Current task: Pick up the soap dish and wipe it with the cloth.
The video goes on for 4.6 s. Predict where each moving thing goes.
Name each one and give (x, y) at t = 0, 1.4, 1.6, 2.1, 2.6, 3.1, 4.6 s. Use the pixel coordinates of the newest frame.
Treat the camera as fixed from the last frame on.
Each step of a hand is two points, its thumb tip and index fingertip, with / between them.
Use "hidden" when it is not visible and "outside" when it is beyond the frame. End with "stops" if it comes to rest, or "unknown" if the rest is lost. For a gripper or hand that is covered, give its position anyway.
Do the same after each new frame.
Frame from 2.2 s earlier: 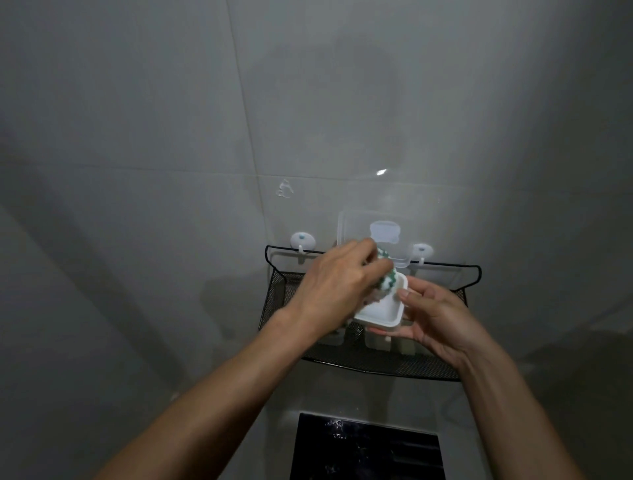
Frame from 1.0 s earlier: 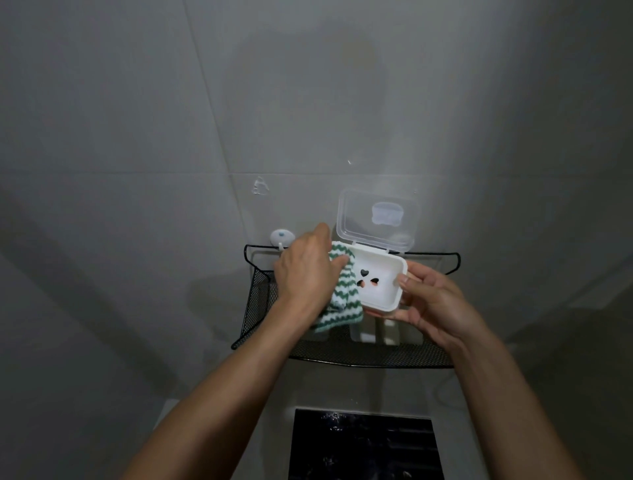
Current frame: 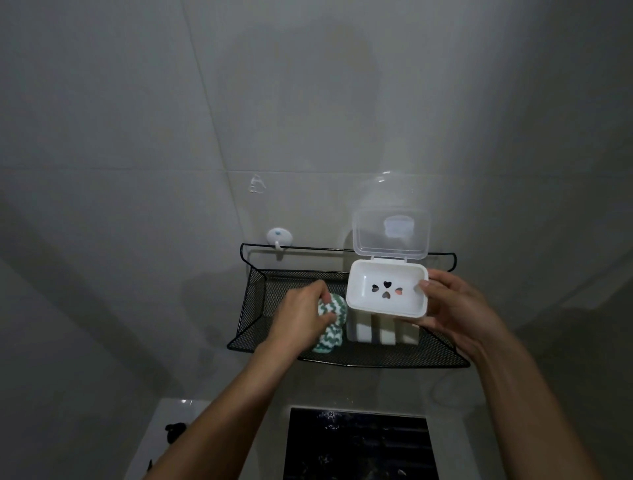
white soap dish with clear lid: (389, 275) (353, 244) (359, 244) (378, 242) (357, 238) (352, 236) (353, 243)
green and white striped cloth: (331, 323) (323, 334) (323, 334) (322, 312) (339, 270) (366, 275) (335, 289)
left hand: (335, 315)/(329, 301) (310, 294)/(312, 288) (308, 299)/(314, 293) (311, 314)/(308, 307) (334, 276)/(329, 259) (364, 279)/(370, 269) (338, 295)/(334, 289)
right hand: (417, 287)/(411, 275) (380, 286)/(360, 284) (387, 286)/(369, 282) (402, 285)/(388, 279) (379, 282)/(364, 273) (370, 284)/(356, 275) (380, 284)/(367, 279)

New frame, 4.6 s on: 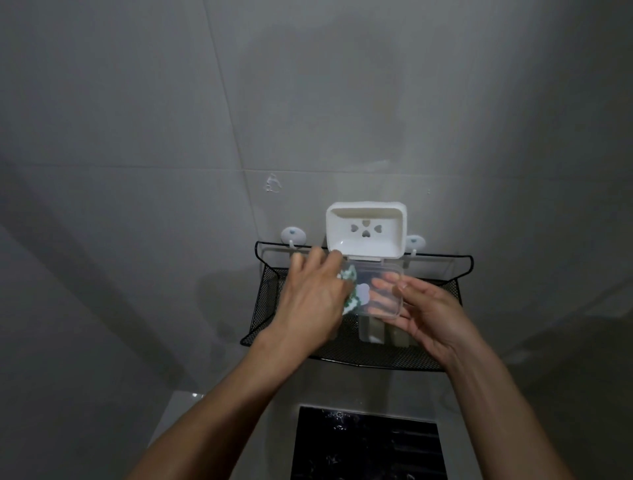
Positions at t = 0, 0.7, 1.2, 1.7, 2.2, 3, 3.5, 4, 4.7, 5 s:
white soap dish with clear lid: (367, 243) (376, 245) (407, 238) (406, 237) (374, 248) (294, 266) (207, 279) (149, 375) hidden hidden
green and white striped cloth: (348, 289) (354, 290) (334, 297) (352, 328) (327, 328) (327, 328) (327, 328) (327, 328) hidden hidden
left hand: (352, 294)/(348, 289) (350, 290)/(337, 288) (331, 281)/(335, 288) (358, 305)/(356, 297) (315, 263)/(320, 267) (248, 276)/(239, 244) (163, 311)/(153, 264) (114, 447)/(73, 401) unknown
right hand: (394, 285)/(381, 279) (399, 285)/(388, 278) (428, 280)/(418, 273) (415, 280)/(407, 273) (367, 283)/(366, 275) (333, 277)/(330, 262) (250, 287)/(235, 249) (197, 350)/(164, 323) unknown

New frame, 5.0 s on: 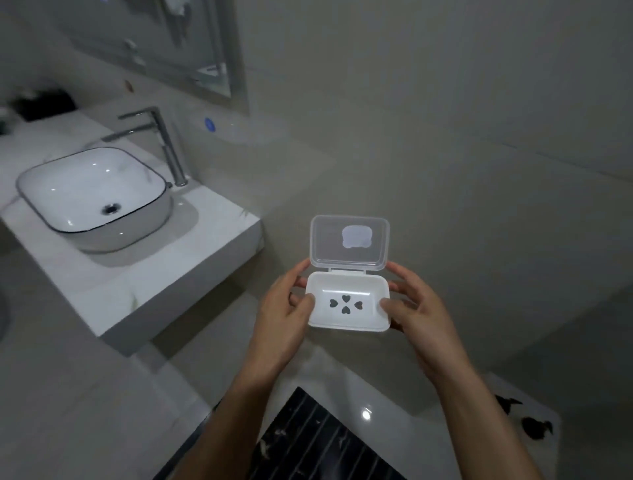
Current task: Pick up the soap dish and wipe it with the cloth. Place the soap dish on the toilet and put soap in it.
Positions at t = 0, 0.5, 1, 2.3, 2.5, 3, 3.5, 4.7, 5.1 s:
white soap dish with clear lid: (348, 285) (145, 282) outside outside outside outside outside outside outside
left hand: (307, 299)/(313, 259) (102, 309)/(102, 275) outside outside outside outside outside outside outside
right hand: (383, 304)/(384, 262) (194, 286)/(177, 250) (36, 255)/(5, 228) outside outside outside outside outside outside

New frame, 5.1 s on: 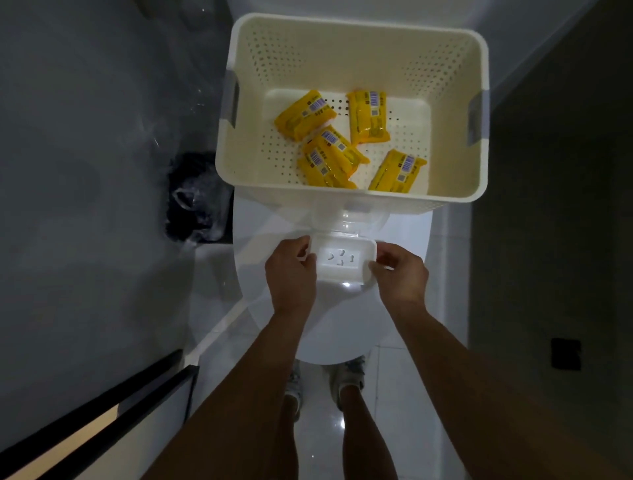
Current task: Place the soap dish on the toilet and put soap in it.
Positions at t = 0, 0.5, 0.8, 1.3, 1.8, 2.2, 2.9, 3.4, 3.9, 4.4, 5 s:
yellow wrapped soap bar: (321, 169) (321, 169) (321, 169) (329, 170) (338, 158) (361, 123) (365, 263) (344, 268) (342, 261) stops
left hand: (311, 256)/(310, 242) (291, 263)/(285, 238) (268, 187)/(267, 155) (319, 163)/(323, 128) (326, 150)/(323, 150) (353, 136)/(348, 114) (336, 260)/(328, 242) (319, 265)/(319, 257) (318, 254)/(315, 251) (316, 239)/(305, 203) (318, 265)/(306, 252)
right hand: (373, 265)/(370, 248) (380, 264)/(385, 243) (404, 172)/(393, 160) (349, 178)/(353, 181) (354, 155)/(361, 157) (406, 112)/(398, 129) (379, 271)/(390, 244) (363, 280)/(367, 261) (360, 271)/(362, 254) (382, 243)/(396, 209) (374, 282)/(379, 269)

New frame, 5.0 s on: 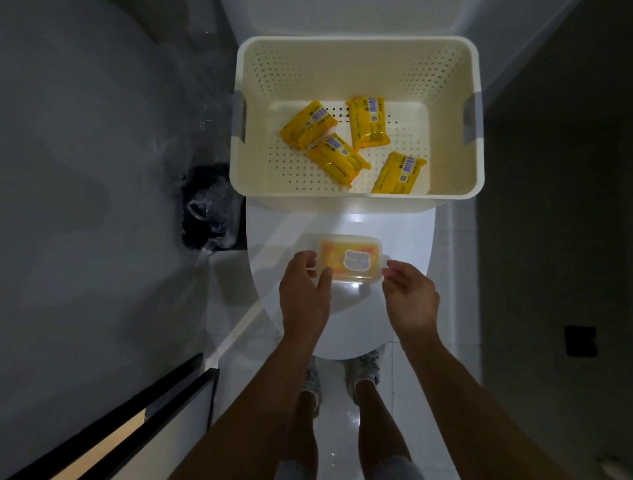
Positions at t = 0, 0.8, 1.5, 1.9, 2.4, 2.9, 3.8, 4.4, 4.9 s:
white soap dish with clear lid: (351, 259) (368, 254) hidden hidden hidden hidden outside outside outside
yellow wrapped soap bar: (350, 259) (368, 254) hidden hidden hidden hidden outside outside outside
right hand: (383, 279)/(386, 266) (392, 271)/(405, 256) unknown

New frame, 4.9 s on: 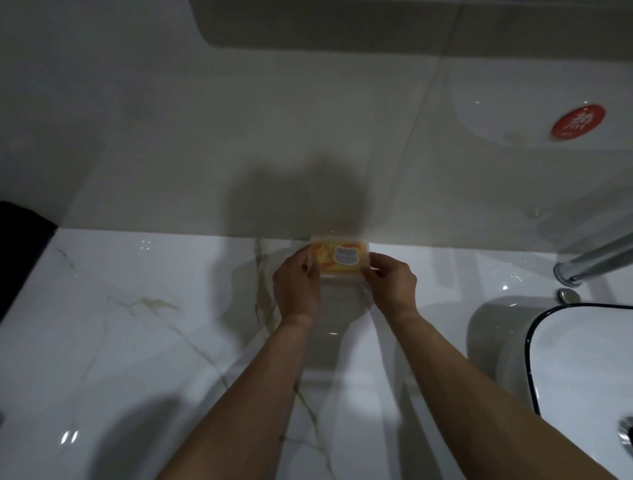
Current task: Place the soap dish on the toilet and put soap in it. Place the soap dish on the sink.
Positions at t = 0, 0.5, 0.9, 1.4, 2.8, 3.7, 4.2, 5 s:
left hand: (316, 260)/(317, 246) (321, 277)/(312, 251) (323, 322)/(309, 282) (348, 437)/(319, 362) unknown
right hand: (364, 269)/(362, 259) (366, 277)/(379, 259) (368, 327)/(389, 287) (454, 460)/(479, 382) unknown

